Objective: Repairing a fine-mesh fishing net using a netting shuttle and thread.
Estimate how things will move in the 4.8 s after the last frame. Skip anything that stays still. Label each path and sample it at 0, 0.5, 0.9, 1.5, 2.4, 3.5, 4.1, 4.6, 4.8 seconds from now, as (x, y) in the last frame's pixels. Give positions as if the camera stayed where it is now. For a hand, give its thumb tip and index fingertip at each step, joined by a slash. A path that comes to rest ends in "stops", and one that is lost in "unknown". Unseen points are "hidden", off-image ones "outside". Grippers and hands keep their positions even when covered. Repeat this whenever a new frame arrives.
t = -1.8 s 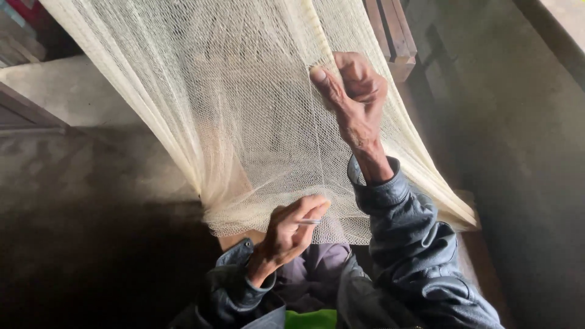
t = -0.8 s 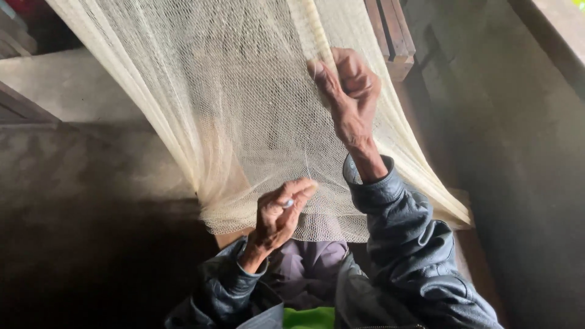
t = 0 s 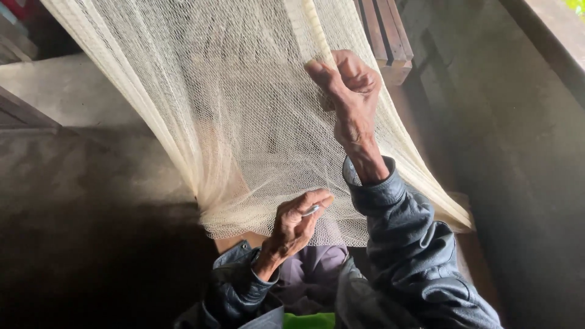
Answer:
netting shuttle wound with white thread: (309, 211) (200, 127) (244, 95) (187, 146) (191, 128) (289, 154) (305, 162) (298, 162) (324, 155)
cream fine-mesh fishing net: (261, 114) (260, 109) (264, 108) (272, 106) (283, 102) (290, 101) (292, 98) (286, 97) (286, 99)
left hand: (321, 212)/(324, 194) (234, 120)/(243, 113) (276, 89)/(282, 89) (232, 135)/(228, 136) (235, 119)/(233, 118) (289, 162)/(292, 138) (309, 184)/(309, 168) (277, 170)/(303, 153) (326, 155)/(332, 134)
right hand: (317, 68)/(322, 80) (322, 79)/(327, 76) (345, 60)/(328, 69) (398, 26)/(385, 29) (399, 40)/(383, 36) (394, 43)/(377, 48) (414, 37)/(394, 39) (398, 44)/(380, 46) (396, 45)/(378, 47)

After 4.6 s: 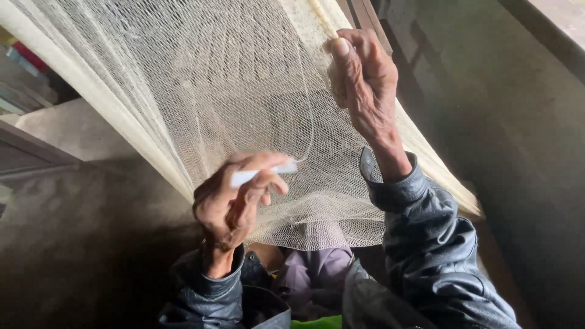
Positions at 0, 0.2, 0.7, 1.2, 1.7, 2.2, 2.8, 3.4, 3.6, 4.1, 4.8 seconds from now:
netting shuttle wound with white thread: (263, 174) (291, 164) (291, 162) (254, 167) (278, 180) (240, 183) (210, 159) (165, 155) (174, 169) (267, 125) (250, 120)
left hand: (244, 183)/(268, 164) (293, 163)/(297, 143) (289, 161)/(295, 142) (285, 223)/(263, 183) (275, 208)/(266, 179) (243, 203)/(246, 193) (220, 171)/(226, 152) (176, 165)/(184, 152) (181, 179)/(191, 140) (261, 142)/(260, 128) (252, 130)/(250, 114)
right hand: (341, 52)/(330, 54) (341, 52)/(329, 56) (337, 53)/(328, 58) (335, 53)/(324, 56) (328, 49)/(324, 54) (331, 50)/(327, 56) (327, 57)/(317, 61) (326, 59)/(318, 59) (328, 58)/(316, 59) (328, 57)/(316, 58) (328, 59)/(317, 64)

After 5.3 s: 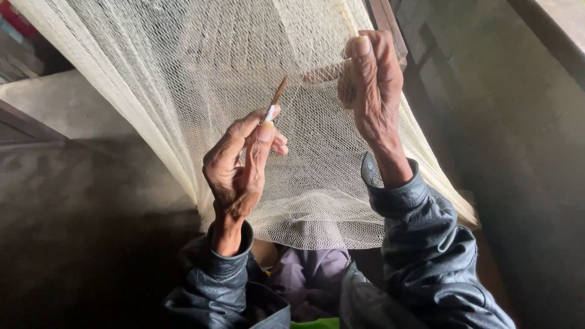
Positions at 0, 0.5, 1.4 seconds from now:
netting shuttle wound with white thread: (269, 115) (243, 113) (172, 119)
left hand: (269, 136)/(268, 115) (242, 139)/(240, 115) (177, 121)/(185, 109)

